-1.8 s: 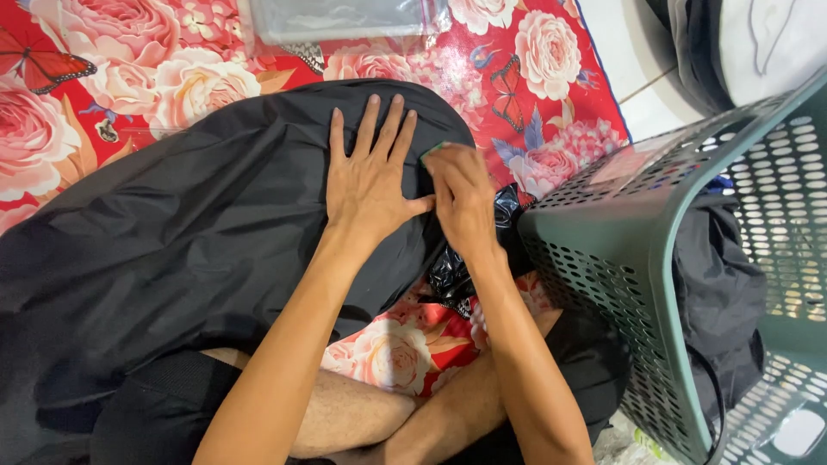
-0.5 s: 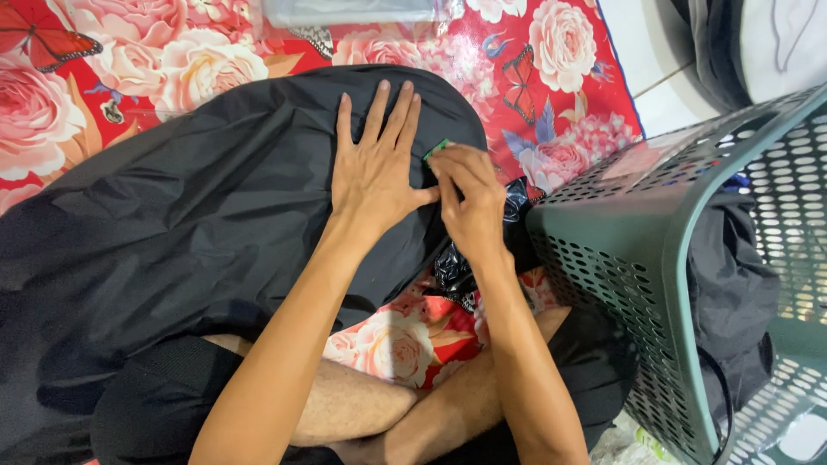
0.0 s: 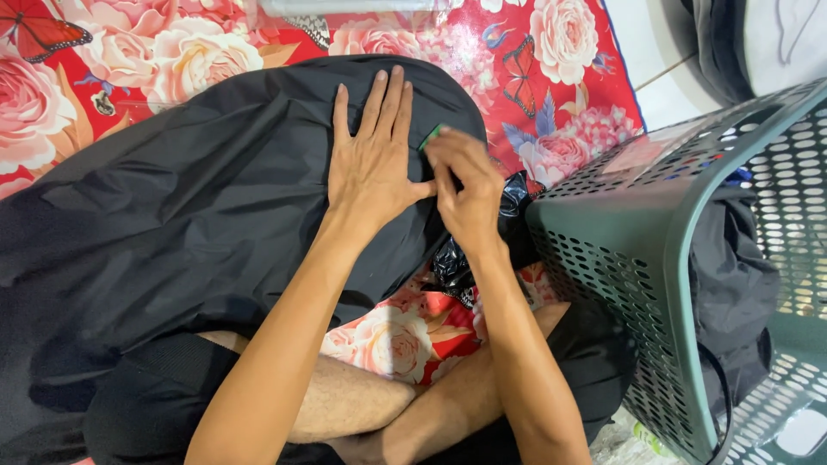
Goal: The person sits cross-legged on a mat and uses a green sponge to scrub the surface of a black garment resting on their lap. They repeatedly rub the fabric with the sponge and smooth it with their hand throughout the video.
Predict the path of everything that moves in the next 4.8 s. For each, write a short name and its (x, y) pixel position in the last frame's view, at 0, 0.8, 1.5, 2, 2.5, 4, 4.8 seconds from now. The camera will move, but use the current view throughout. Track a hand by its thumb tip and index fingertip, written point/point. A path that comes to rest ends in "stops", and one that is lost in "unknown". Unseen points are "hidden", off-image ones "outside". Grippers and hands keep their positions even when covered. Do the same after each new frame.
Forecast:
green sponge: (433, 137) (433, 145) (450, 129) (433, 135) (561, 130) (460, 146) (454, 137)
black plastic bag: (463, 253) (463, 253) (463, 253) (463, 253) (491, 263) (477, 294) (477, 294)
left hand: (446, 179)/(408, 81) (441, 182)/(396, 83) (448, 190)/(394, 84) (443, 186)/(398, 86) (487, 324)/(477, 325) (461, 171)/(452, 142) (441, 169)/(418, 105)
right hand: (439, 153)/(427, 152) (442, 157)/(430, 158) (454, 145)/(441, 144) (448, 146)/(435, 141) (576, 131)/(566, 120) (460, 163)/(477, 150) (457, 149)/(448, 143)

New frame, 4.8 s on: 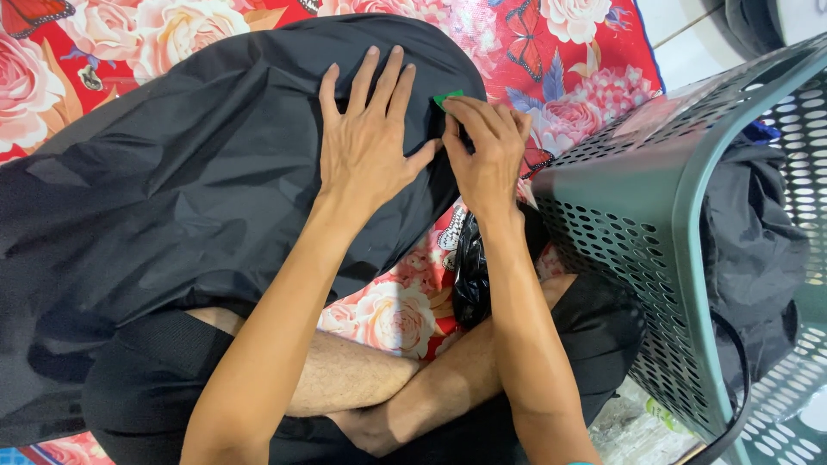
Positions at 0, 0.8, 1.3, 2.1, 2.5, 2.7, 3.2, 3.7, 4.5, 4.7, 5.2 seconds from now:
green sponge: (448, 99) (433, 96) (436, 93) (448, 97) (425, 103) (423, 102) (440, 98) (440, 107) (504, 106) (501, 91) (459, 99)
right hand: (452, 113)/(442, 106) (438, 110)/(425, 101) (443, 109)/(429, 104) (458, 114)/(439, 114) (434, 116)/(420, 115) (439, 111)/(423, 110) (444, 112)/(431, 104) (441, 108)/(431, 113) (488, 86)/(478, 81) (495, 83)/(497, 81) (473, 109)/(463, 98)

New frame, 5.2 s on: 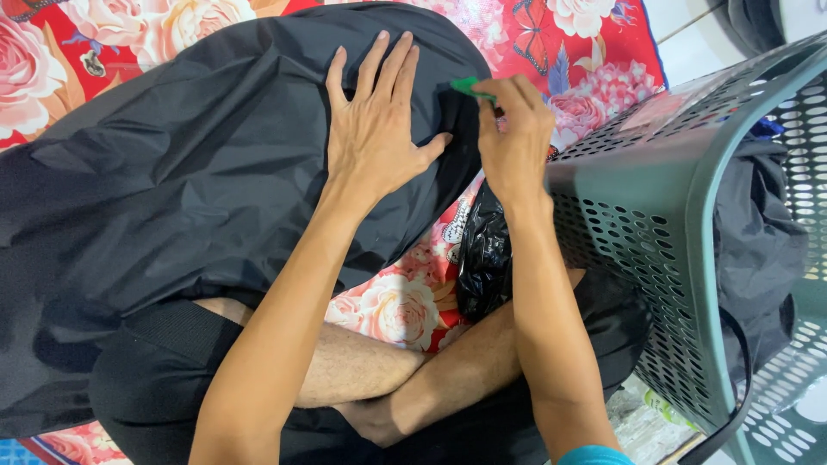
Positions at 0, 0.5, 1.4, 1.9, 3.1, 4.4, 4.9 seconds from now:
green sponge: (470, 88) (593, 57) (497, 106) (460, 131) (582, 317) (527, 104) (468, 71)
left hand: (446, 132)/(413, 46) (526, 177)/(507, 139) (445, 169)/(442, 136) (407, 121)/(414, 106) (436, 204)/(474, 218) (426, 135)/(421, 103) (439, 135)/(396, 51)
right hand: (484, 98)/(475, 87) (586, 68)/(586, 61) (512, 113)/(521, 93) (475, 133)/(482, 118) (557, 348)/(572, 323) (525, 102)/(518, 86) (461, 94)/(453, 91)

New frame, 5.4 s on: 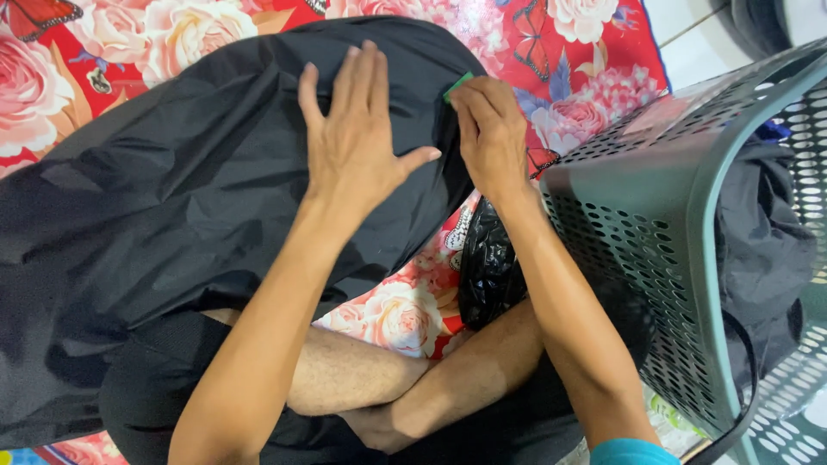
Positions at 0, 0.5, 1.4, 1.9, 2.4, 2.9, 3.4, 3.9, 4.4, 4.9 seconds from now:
green sponge: (457, 88) (462, 89) (457, 103) (445, 100) (458, 90) (453, 100) (584, 66) (602, 73) (604, 73) (545, 98)
left hand: (435, 149)/(378, 55) (379, 157)/(314, 42) (375, 162)/(312, 42) (374, 163)/(308, 42) (380, 161)/(314, 42) (409, 156)/(346, 48) (524, 282)/(528, 269) (530, 283)/(508, 253) (509, 150)/(482, 105) (483, 230)/(479, 227)
right hand: (461, 105)/(451, 106) (464, 107)/(454, 108) (464, 112)/(454, 114) (454, 104)/(446, 98) (462, 100)/(452, 100) (461, 108)/(451, 110) (595, 67)/(590, 60) (625, 69)/(618, 63) (608, 76)/(603, 68) (532, 88)/(528, 83)

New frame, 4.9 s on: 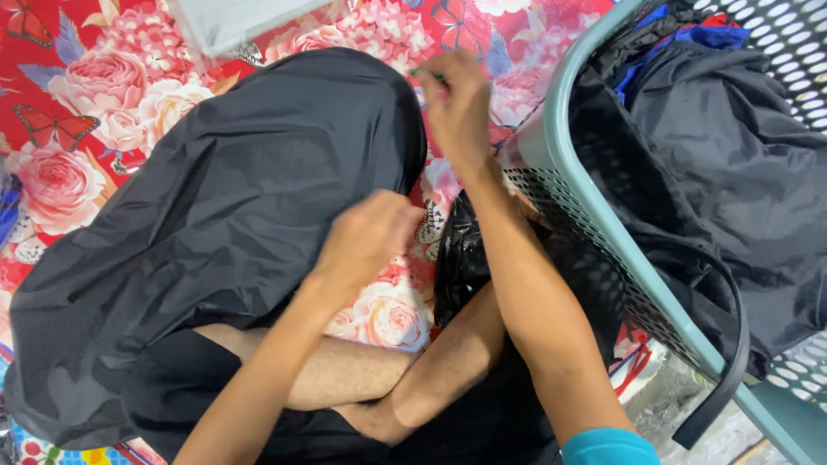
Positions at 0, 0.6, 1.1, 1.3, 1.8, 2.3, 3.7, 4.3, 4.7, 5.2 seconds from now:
green sponge: (439, 80) (386, 82) (346, 73) (345, 62) (335, 62) (334, 52) (338, 79) (421, 71) (267, 161) (248, 143)
left hand: (410, 215)/(410, 214) (347, 192)/(301, 141) (330, 161)/(281, 118) (329, 160)/(277, 118) (328, 160)/(277, 118) (327, 158)/(277, 117) (330, 161)/(274, 121) (240, 168)/(234, 129) (218, 162)/(229, 139) (223, 162)/(225, 135)
right hand: (422, 74)/(419, 71) (392, 87)/(385, 83) (357, 81)/(351, 76) (348, 71)/(342, 68) (339, 70)/(333, 66) (337, 54)/(330, 60) (356, 70)/(352, 73) (436, 66)/(438, 78) (285, 169)/(271, 155) (276, 153)/(255, 138)

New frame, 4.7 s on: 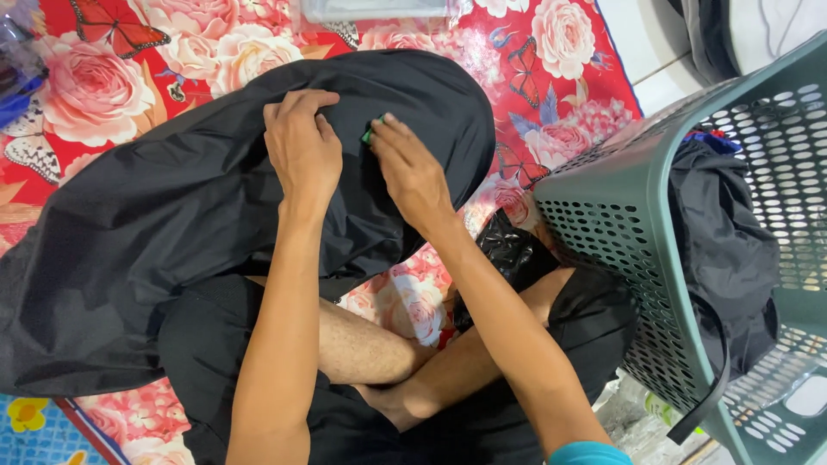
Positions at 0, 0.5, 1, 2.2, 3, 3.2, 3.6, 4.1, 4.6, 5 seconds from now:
green sponge: (372, 132) (356, 110) (381, 127) (393, 171) (534, 175) (562, 167) (563, 176) (518, 182) (467, 197) (469, 204)
left hand: (314, 119)/(334, 100) (316, 120)/(328, 96) (316, 120)/(326, 96) (315, 120)/(327, 96) (393, 134)/(363, 97) (476, 258)/(476, 224) (463, 146)/(452, 101) (420, 239)/(424, 228) (382, 208)/(366, 202) (375, 278)/(381, 275)
right hand: (386, 144)/(378, 127) (379, 127)/(364, 107) (402, 140)/(390, 119) (404, 186)/(400, 172) (534, 181)/(532, 169) (571, 179)/(572, 170) (577, 181)/(578, 174) (531, 184)/(525, 175) (461, 203)/(464, 197) (467, 205)/(469, 201)

